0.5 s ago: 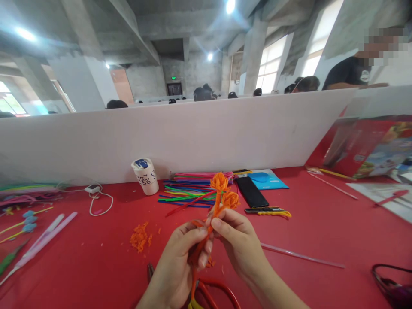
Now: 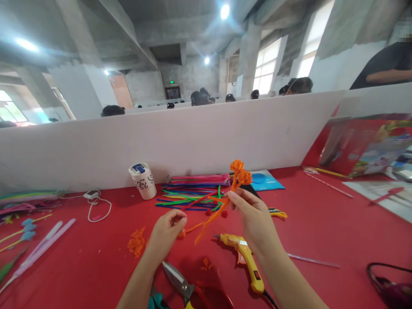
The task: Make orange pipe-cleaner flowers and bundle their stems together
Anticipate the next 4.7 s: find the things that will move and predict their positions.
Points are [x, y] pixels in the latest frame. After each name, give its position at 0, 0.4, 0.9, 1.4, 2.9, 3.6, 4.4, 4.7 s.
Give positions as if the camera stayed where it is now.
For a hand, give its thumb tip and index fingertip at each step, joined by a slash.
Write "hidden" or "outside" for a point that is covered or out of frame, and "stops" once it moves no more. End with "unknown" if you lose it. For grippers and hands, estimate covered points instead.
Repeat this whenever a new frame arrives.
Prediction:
orange pipe-cleaner flower bunch: [232, 191] [241, 187] [230, 191] [208, 206] [206, 220] [207, 214] [209, 211] [207, 211]
single orange pipe-cleaner flower: [191, 229] [189, 219] [187, 207] [199, 206] hidden hidden hidden hidden
left hand: [185, 219]/[187, 220] [206, 221]/[203, 215] [186, 209]/[189, 209] [197, 235]/[205, 230] [203, 229]/[200, 222] [204, 225]/[200, 217] [210, 225]/[211, 228] [209, 222]/[210, 236]
right hand: [228, 191]/[233, 202] [238, 189]/[244, 205] [226, 194]/[234, 208] [203, 213]/[208, 223] [202, 229]/[206, 232] [201, 220]/[206, 225] [204, 216]/[215, 224] [203, 213]/[212, 224]

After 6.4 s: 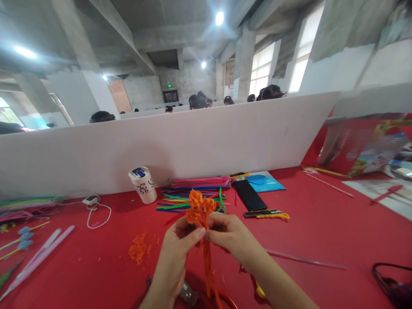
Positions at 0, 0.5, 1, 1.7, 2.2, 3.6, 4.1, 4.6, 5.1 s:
orange pipe-cleaner flower bunch: [205, 225] [208, 218] [211, 215] [211, 217] [213, 213] stops
left hand: [206, 229]/[203, 222] [204, 227]/[197, 222] [204, 227]/[204, 224] [206, 231]/[205, 223] [211, 235]/[209, 231] [209, 226]/[211, 222] [208, 225]/[211, 233] stops
right hand: [203, 233]/[209, 238] [202, 228]/[202, 229] [206, 226]/[208, 228] [208, 225]/[213, 230] [210, 222]/[209, 223] [208, 221]/[217, 228] [208, 223]/[218, 228] [207, 223]/[213, 226] [210, 225]/[210, 224]

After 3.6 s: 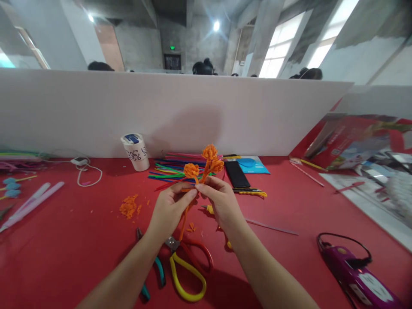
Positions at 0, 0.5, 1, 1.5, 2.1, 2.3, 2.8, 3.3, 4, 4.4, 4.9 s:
left hand: [196, 190]/[199, 188] [196, 188]/[197, 195] [198, 191]/[198, 195] [196, 192]/[197, 194] [184, 184]/[183, 177] [195, 195]/[192, 185] [197, 191]/[195, 192] [195, 190]/[195, 194] [194, 189]/[192, 197] [192, 187]/[192, 194] [198, 191]/[198, 196]
right hand: [196, 185]/[203, 192] [196, 186]/[205, 192] [195, 187]/[200, 190] [198, 187]/[197, 188] [199, 181]/[204, 185] [199, 182]/[204, 188] [195, 184]/[201, 191] [195, 186]/[201, 191] [197, 190]/[193, 188] [194, 186]/[199, 191] [198, 189]/[201, 191]

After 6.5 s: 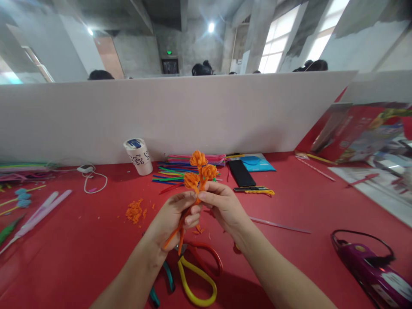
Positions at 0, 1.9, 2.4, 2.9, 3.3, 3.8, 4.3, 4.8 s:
orange pipe-cleaner flower bunch: [200, 187] hidden outside [205, 212] [203, 185] [208, 191] [203, 180] [209, 184]

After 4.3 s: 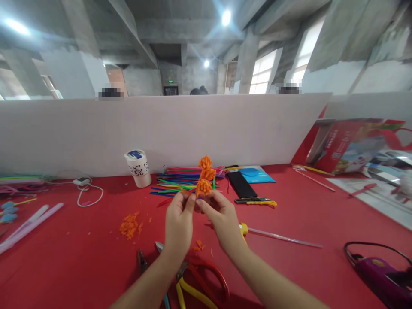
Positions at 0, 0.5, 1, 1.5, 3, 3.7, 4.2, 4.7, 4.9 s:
orange pipe-cleaner flower bunch: [203, 185] [209, 188] [215, 193] [212, 190] [211, 191] [214, 185] [215, 188] [206, 190] [207, 189]
left hand: [195, 194]/[196, 204] [202, 200]/[203, 209] [205, 201]/[205, 208] [204, 204]/[209, 203] [208, 209]/[211, 209] [204, 204]/[205, 208] [207, 208]/[209, 207] [206, 202]/[202, 203] [206, 201]/[204, 203]
right hand: [199, 200]/[202, 202] [203, 198]/[204, 199] [205, 198]/[205, 199] [205, 196]/[207, 201] [209, 199]/[209, 205] [207, 198]/[208, 204] [207, 200]/[209, 205] [207, 193]/[209, 194] [206, 192]/[207, 194]

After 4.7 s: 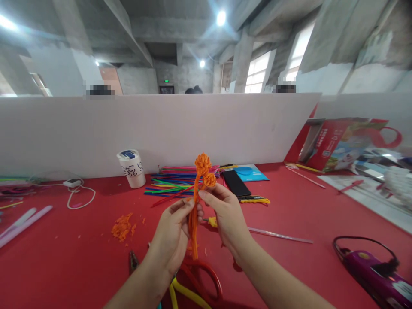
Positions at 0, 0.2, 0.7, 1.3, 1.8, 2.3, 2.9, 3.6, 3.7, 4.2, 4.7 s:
orange pipe-cleaner flower bunch: [198, 189] [199, 188] [198, 188] [191, 193] [192, 189] [190, 194] [192, 191] [191, 194] stops
left hand: [198, 201]/[195, 202] [198, 200]/[196, 202] [201, 203]/[198, 207] [192, 196]/[185, 195] [191, 196]/[187, 195] [187, 194]/[185, 199] [189, 195]/[187, 197] [190, 194]/[188, 198] [189, 194]/[188, 198] [189, 193]/[186, 197] [190, 197]/[186, 195]
right hand: [199, 192]/[201, 193] [198, 192]/[199, 193] [198, 194]/[201, 198] [192, 199]/[198, 207] [195, 199]/[198, 209] [191, 199]/[193, 202] [193, 201]/[197, 201] [194, 197]/[193, 196] [195, 196]/[195, 194] [194, 201]/[195, 200] [192, 206]/[195, 207]

